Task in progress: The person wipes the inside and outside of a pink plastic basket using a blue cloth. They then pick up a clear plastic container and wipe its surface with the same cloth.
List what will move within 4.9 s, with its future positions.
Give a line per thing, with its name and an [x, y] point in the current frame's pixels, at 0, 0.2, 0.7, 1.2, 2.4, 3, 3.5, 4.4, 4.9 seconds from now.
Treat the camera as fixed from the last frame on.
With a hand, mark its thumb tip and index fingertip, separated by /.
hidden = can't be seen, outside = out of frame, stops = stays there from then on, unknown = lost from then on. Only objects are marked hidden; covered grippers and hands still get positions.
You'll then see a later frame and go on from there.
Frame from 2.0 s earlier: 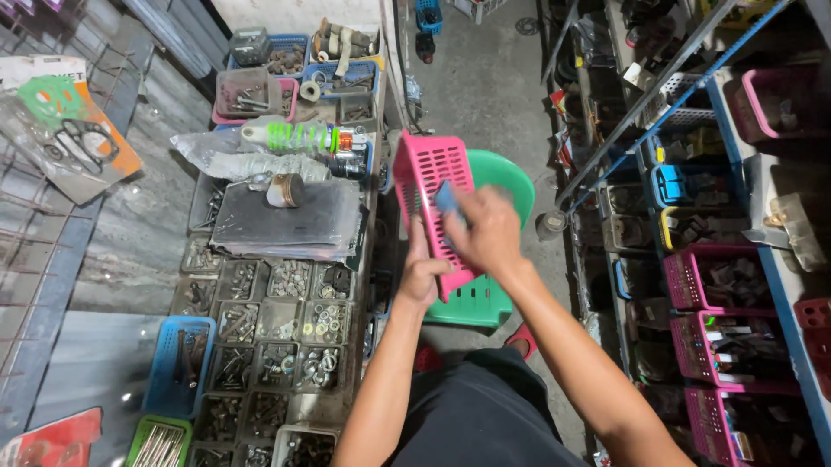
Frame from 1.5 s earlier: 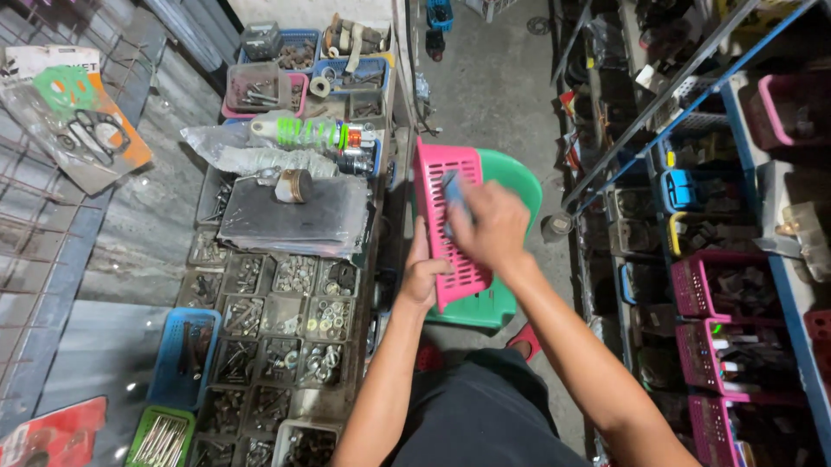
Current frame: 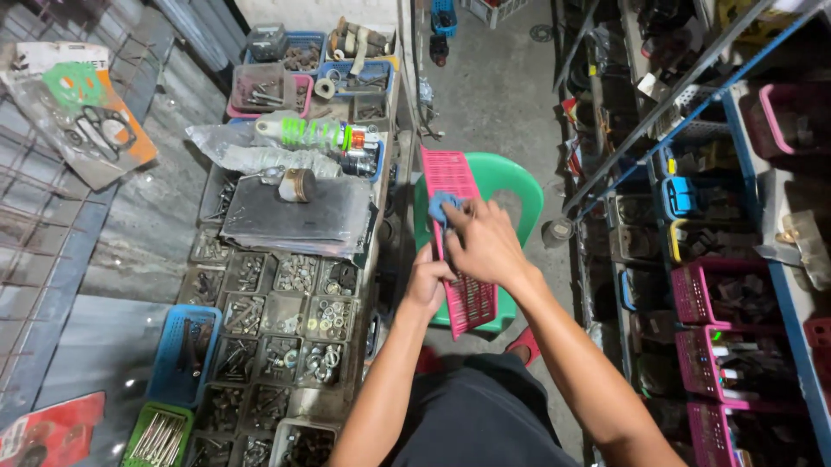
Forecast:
pink plastic basket: [458, 240] [456, 226] [439, 200] [443, 181] [454, 231] [450, 233] [448, 202] [473, 182] [485, 136]
blue cloth: [444, 209] [442, 217] [460, 205] [444, 207] [458, 189] [479, 179] [465, 189] [524, 208] [509, 252]
left hand: [449, 282]/[456, 253] [454, 269]/[455, 244] [456, 285]/[450, 226] [458, 289]/[443, 224] [455, 268]/[437, 222] [455, 267]/[438, 210] [451, 259]/[451, 227] [459, 252]/[479, 242] [476, 247]/[446, 216]
right hand: [450, 236]/[443, 210] [455, 241]/[441, 219] [470, 213]/[467, 196] [440, 227]/[440, 213] [457, 193]/[468, 180] [475, 183]/[489, 172] [470, 190]/[473, 174] [507, 195]/[522, 198] [502, 230]/[510, 232]

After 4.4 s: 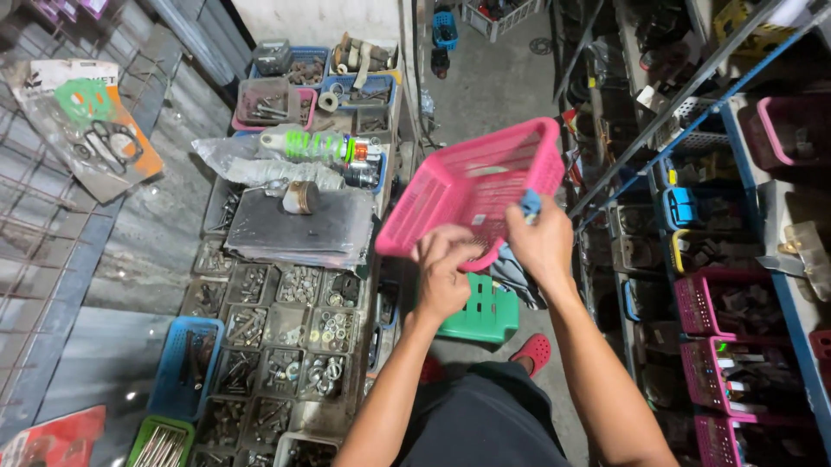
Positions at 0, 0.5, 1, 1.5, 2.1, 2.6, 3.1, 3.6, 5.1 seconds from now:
pink plastic basket: [474, 195] [486, 150] [454, 130] [519, 166] [507, 158] [480, 168] [463, 172] [477, 173] [504, 181]
blue cloth: [525, 221] [510, 264] [511, 214] [457, 178] [464, 221] [481, 249] [490, 245] [508, 227] [526, 238]
left hand: [460, 264]/[480, 254] [477, 259]/[447, 228] [447, 271]/[406, 225] [457, 303]/[436, 255] [469, 308]/[446, 257] [424, 233]/[409, 225] [410, 237]/[400, 222] [409, 235]/[425, 225] [418, 242]/[415, 240]
right hand: [507, 208]/[522, 210] [503, 242]/[511, 244] [500, 218]/[524, 193] [454, 208]/[446, 179] [411, 255]/[436, 209] [456, 287]/[448, 249] [464, 304]/[475, 247] [488, 279]/[473, 240] [499, 258]/[492, 246]

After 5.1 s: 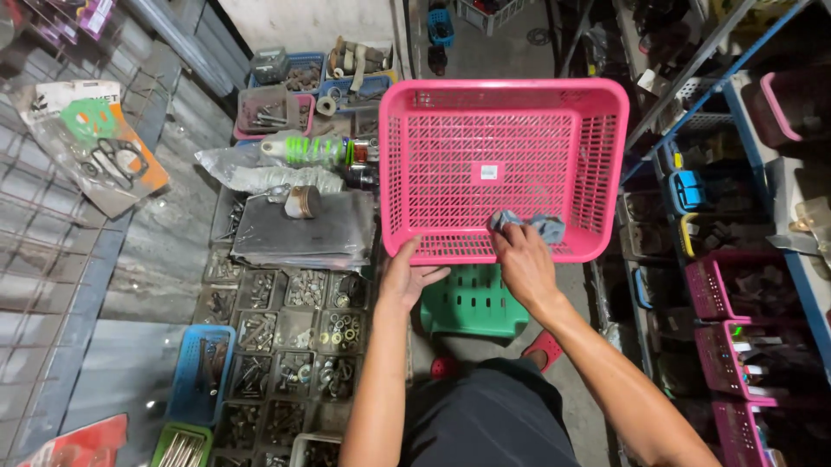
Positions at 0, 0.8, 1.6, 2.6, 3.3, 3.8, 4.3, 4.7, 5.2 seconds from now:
pink plastic basket: [501, 171] [510, 156] [512, 141] [466, 141] [463, 137] [464, 134] [480, 138] [469, 144] [453, 128]
blue cloth: [526, 227] [513, 211] [484, 225] [462, 222] [471, 217] [450, 217] [472, 231] [478, 237] [465, 244]
left hand: [419, 237]/[416, 236] [438, 256]/[437, 243] [461, 276]/[461, 260] [442, 264]/[448, 252] [443, 264]/[453, 249] [499, 265]/[478, 241] [403, 210]/[410, 195] [428, 238]/[420, 218] [427, 226]/[421, 214]
right hand: [500, 248]/[493, 237] [487, 257]/[482, 236] [476, 298]/[463, 244] [453, 281]/[446, 221] [446, 239]/[449, 233] [425, 254]/[428, 235] [454, 261]/[448, 248] [468, 291]/[460, 251] [461, 267]/[452, 249]

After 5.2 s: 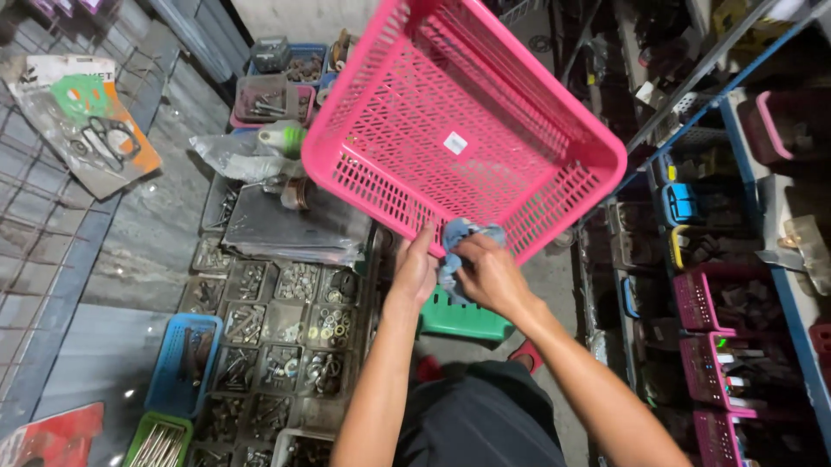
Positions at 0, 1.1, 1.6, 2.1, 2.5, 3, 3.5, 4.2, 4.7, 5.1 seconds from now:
pink plastic basket: [461, 132] [470, 126] [537, 141] [509, 158] [458, 148] [478, 157] [481, 213] [465, 243] stops
blue cloth: [467, 249] [470, 252] [537, 245] [533, 250] [487, 250] [529, 246] [551, 290] [522, 307] [517, 298] [517, 288]
left hand: [430, 229]/[424, 216] [446, 222]/[430, 211] [497, 231]/[477, 224] [485, 243]/[467, 234] [444, 241]/[433, 232] [462, 247]/[448, 238] [476, 290]/[466, 286] [454, 298]/[452, 300] [461, 298]/[459, 301] [458, 293]/[460, 299]
right hand: [463, 272]/[454, 254] [467, 263]/[470, 253] [529, 275]/[519, 242] [531, 285]/[532, 250] [479, 285]/[480, 250] [520, 265]/[520, 241] [553, 288]/[563, 284] [528, 304]/[530, 300] [521, 292]/[522, 292] [522, 283]/[523, 281]

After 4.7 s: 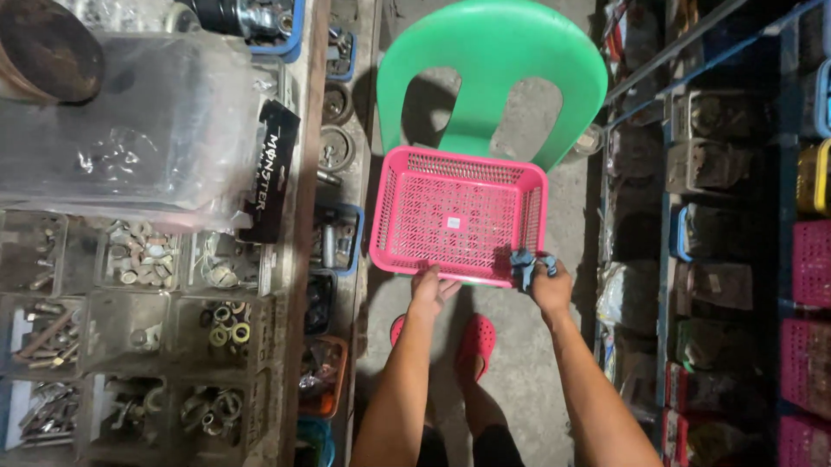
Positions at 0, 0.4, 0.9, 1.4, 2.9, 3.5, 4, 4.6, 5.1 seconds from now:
blue cloth: [530, 267] [530, 248] [506, 250] [185, 159] outside [1, 194] [28, 204] outside hidden
flat clear plastic container in wrapping: [110, 130] [110, 130] [110, 130] [110, 130] [110, 130] [110, 130] [205, 171] [209, 169] [291, 113]
small white jar with brown lid: [39, 52] [39, 52] [39, 52] [39, 52] outside outside outside stops
left hand: [436, 263]/[432, 263] [432, 250]/[435, 255] [431, 254]/[441, 259] outside outside outside outside outside outside
right hand: [538, 260]/[538, 257] [539, 241]/[539, 235] [537, 223]/[524, 235] [212, 131]/[208, 132] outside [10, 169]/[17, 171] [23, 186]/[60, 195] outside/[17, 188] unknown

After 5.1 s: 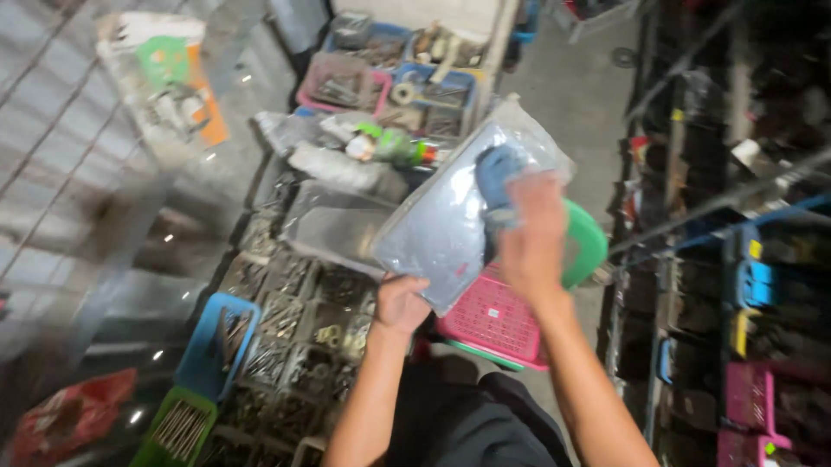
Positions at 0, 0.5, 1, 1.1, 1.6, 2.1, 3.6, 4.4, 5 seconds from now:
blue cloth: [501, 182] [617, 217] [569, 329] [606, 295] [529, 327] [622, 291] [728, 304] [693, 275] [611, 323]
flat clear plastic container in wrapping: [465, 208] [576, 277] [594, 258] [606, 284] [575, 257] [652, 280] [612, 293] [658, 323] [611, 304]
left hand: [432, 282]/[427, 233] [523, 361]/[531, 303] [501, 300]/[533, 287] [532, 318]/[547, 299] [479, 289]/[507, 280] [596, 356]/[595, 307] [563, 350]/[555, 303] [608, 410]/[602, 343] [560, 387]/[564, 341]
right hand: [514, 229]/[504, 182] [610, 261]/[618, 214] [573, 374]/[560, 328] [593, 333]/[590, 288] [526, 371]/[519, 326] [593, 337]/[611, 292] [719, 322]/[732, 295] [659, 312]/[686, 268] [573, 355]/[581, 319]

